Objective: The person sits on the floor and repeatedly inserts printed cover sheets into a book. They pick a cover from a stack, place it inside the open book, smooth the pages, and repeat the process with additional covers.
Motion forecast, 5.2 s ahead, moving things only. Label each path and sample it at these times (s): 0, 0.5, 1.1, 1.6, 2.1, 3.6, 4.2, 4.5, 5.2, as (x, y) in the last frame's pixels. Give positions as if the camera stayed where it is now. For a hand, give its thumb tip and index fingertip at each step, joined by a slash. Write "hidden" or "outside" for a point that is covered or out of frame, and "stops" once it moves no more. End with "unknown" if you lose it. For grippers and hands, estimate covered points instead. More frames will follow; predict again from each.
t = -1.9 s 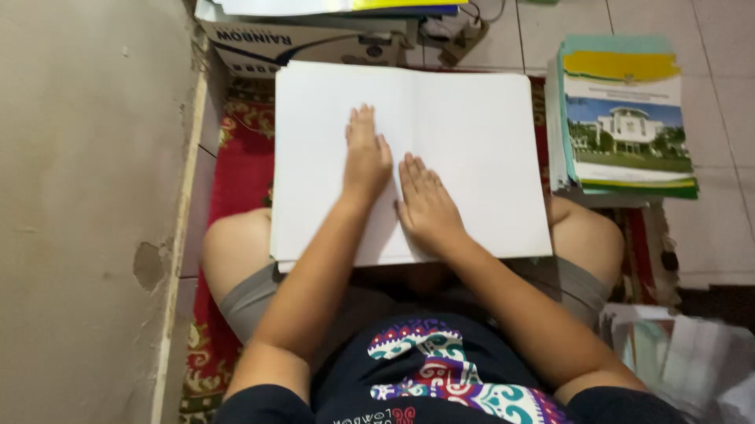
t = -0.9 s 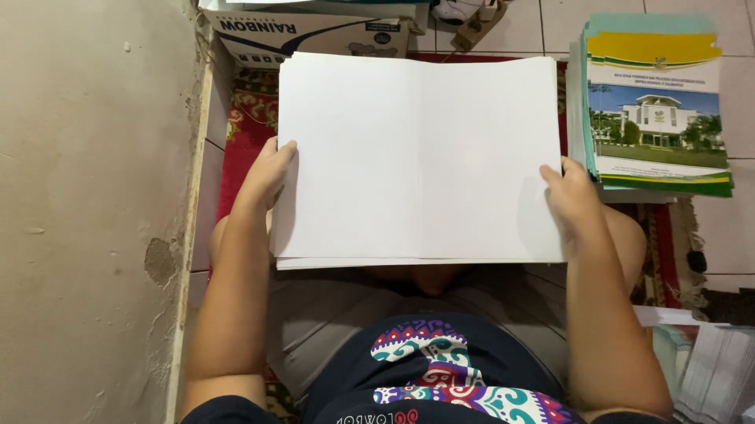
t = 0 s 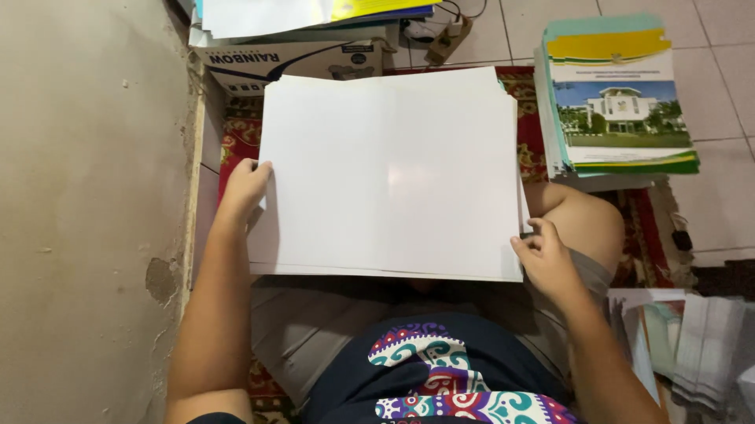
stack of large white unfolded sheets: (389, 177) (397, 163) (389, 158) (407, 163) (419, 110) (417, 140) (416, 138) (404, 146) (417, 135)
left hand: (280, 171)/(271, 175) (280, 169)/(274, 172) (273, 149)/(259, 157) (300, 153)/(285, 161) (266, 131)/(257, 144) (288, 105)/(257, 45) (288, 112)/(269, 45) (134, 131)/(54, 103) (208, 99)/(174, 67)
right hand: (516, 238)/(530, 223) (524, 176)/(527, 166) (516, 168)/(517, 172) (517, 174)/(518, 160) (558, 172)/(565, 147) (536, 88)/outside (483, 81)/(484, 11) (690, 115)/outside (673, 86)/(696, 52)

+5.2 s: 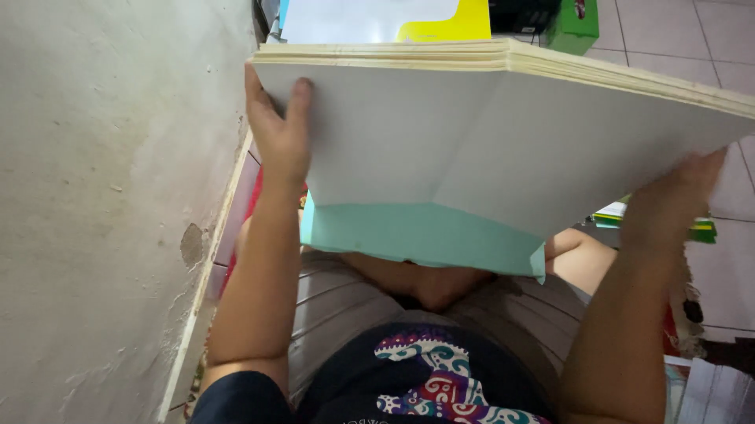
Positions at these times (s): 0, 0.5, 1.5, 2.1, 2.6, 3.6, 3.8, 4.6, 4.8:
stack of large white unfolded sheets: (470, 135) (460, 129) (444, 139) (433, 173) stops
yellow and green printed cover sheet: (613, 214) (613, 214) (613, 214) (613, 214) (613, 214) (613, 214) (723, 123) (699, 121) (707, 116)
left hand: (299, 80)/(277, 51) (261, 135)/(249, 116) (309, 111)/(318, 115) (326, 147)/(324, 162) (340, 164)/(314, 136) (453, 190)/(454, 170) (454, 190)/(452, 171) stops
right hand: (693, 142)/(716, 116) (662, 186)/(646, 163) (602, 156)/(602, 157) (547, 177)/(538, 186) (542, 175)/(536, 177) (577, 211)/(603, 208) (583, 213)/(606, 206) (607, 209)/(611, 214) (613, 204)/(615, 209)

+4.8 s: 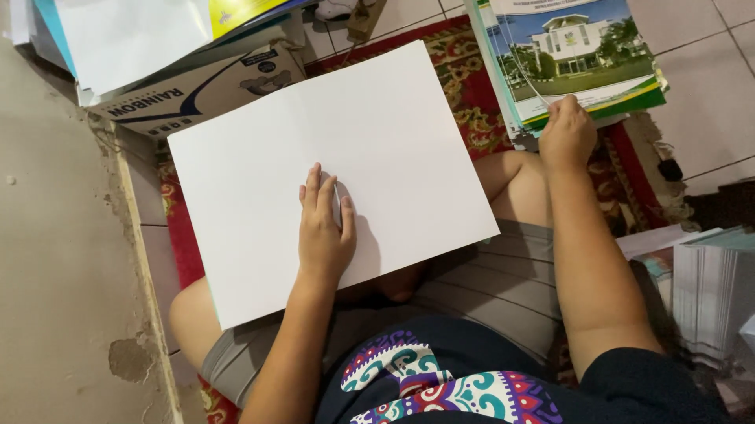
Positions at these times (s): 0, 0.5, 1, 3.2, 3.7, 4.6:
yellow and green printed cover sheet: (569, 42) (565, 47) (568, 50) (408, 148) (419, 139) (391, 159)
left hand: (346, 201)/(335, 180) (340, 202)/(335, 181) (340, 203)/(337, 183) (333, 195)/(327, 169) (343, 194)/(335, 162) (342, 191)/(327, 156)
right hand: (552, 105)/(557, 110) (533, 113)/(540, 119) (519, 137)/(531, 120) (400, 250)/(392, 213) (508, 168)/(512, 137) (419, 176)/(421, 147)

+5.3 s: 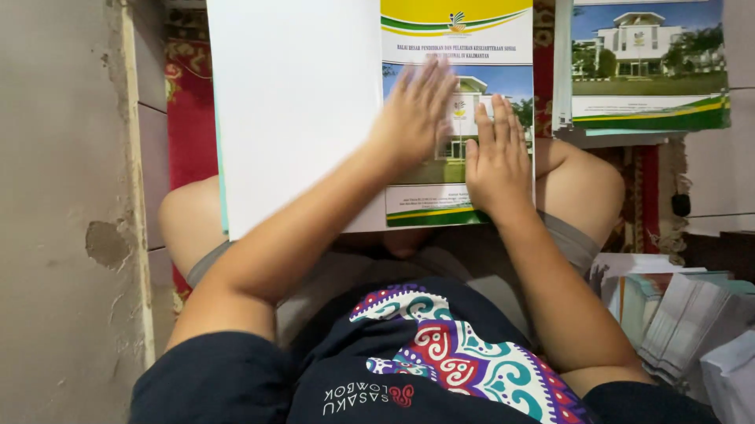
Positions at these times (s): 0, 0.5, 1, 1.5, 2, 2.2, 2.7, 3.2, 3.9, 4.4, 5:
yellow and green printed cover sheet: (458, 106) (454, 113) (452, 119) (447, 114) (451, 115) (455, 111) (450, 112) (461, 82) (368, 128) (372, 116) (375, 115)
left hand: (455, 124)/(453, 75) (401, 84)/(386, 40) (391, 84)/(382, 42) (389, 83)/(380, 39) (394, 181)/(388, 120) (395, 182)/(390, 121) (394, 178)/(387, 120) (392, 173)/(384, 116) (322, 150)/(288, 95) (356, 145)/(336, 103) (351, 144)/(338, 103)
right hand: (470, 142)/(478, 104) (463, 145)/(473, 106) (490, 34)/outside (529, 145)/(554, 127) (509, 170)/(539, 147) (529, 170)/(548, 139) (515, 176)/(523, 143) (478, 132)/(460, 117) (373, 183)/(368, 141) (349, 51)/(359, 3) (366, 165)/(363, 118)

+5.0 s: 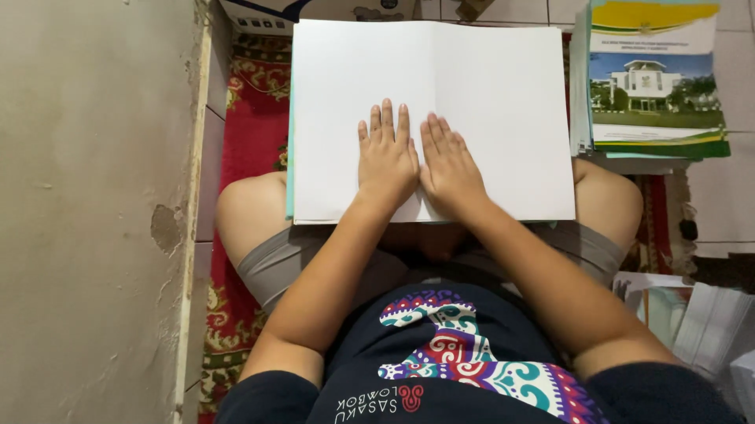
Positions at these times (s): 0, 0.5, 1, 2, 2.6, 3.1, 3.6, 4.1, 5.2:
yellow and green printed cover sheet: (656, 80) (656, 80) (656, 80) (656, 80) (655, 107) (667, 84) (510, 122) (508, 127) (503, 124)
left hand: (412, 145)/(404, 109) (407, 146)/(402, 111) (423, 161)/(425, 125) (458, 86)/(456, 54) (455, 87)/(453, 54) (456, 81)/(452, 52) (454, 81)/(450, 51) (451, 134)/(445, 82) (454, 133)/(443, 79)
right hand: (421, 165)/(423, 124) (421, 57)/(421, 14) (507, 148)/(515, 118) (518, 144)/(534, 113) (590, 145)/(600, 147) (708, 91)/(701, 98) (555, 173)/(555, 157) (581, 176)/(581, 165) (561, 176)/(575, 158)

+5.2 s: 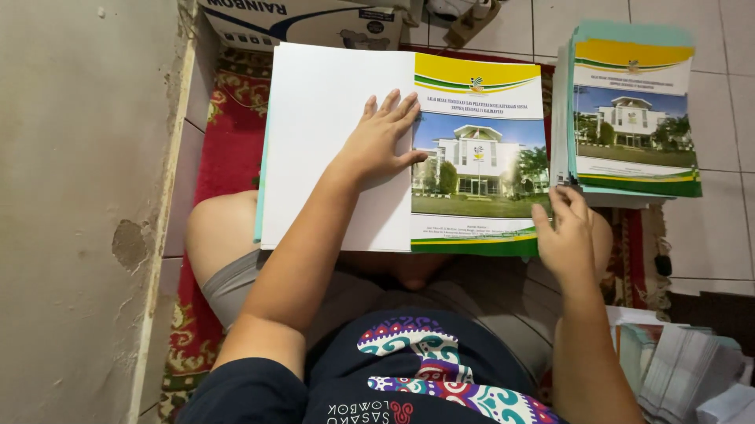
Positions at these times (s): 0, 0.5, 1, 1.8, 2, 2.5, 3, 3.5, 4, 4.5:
yellow and green printed cover sheet: (479, 153) (495, 141) (419, 152) stops
left hand: (430, 159)/(421, 105) (425, 145)/(419, 96) (323, 86)/(345, 58) (405, 143)/(404, 108) (403, 143)/(400, 107) (401, 139)/(394, 104) (399, 140)/(392, 106) (413, 243)/(410, 201) (403, 69)/(394, 35) (399, 182)/(397, 144)
right hand: (535, 207)/(551, 190) (551, 179)/(526, 171) (419, 213)/(416, 176) (409, 170)/(414, 132) (411, 90)/(416, 55) (411, 181)/(411, 140) (440, 113)/(457, 79) (459, 178)/(479, 142) (463, 177)/(483, 137) (459, 180)/(478, 144)

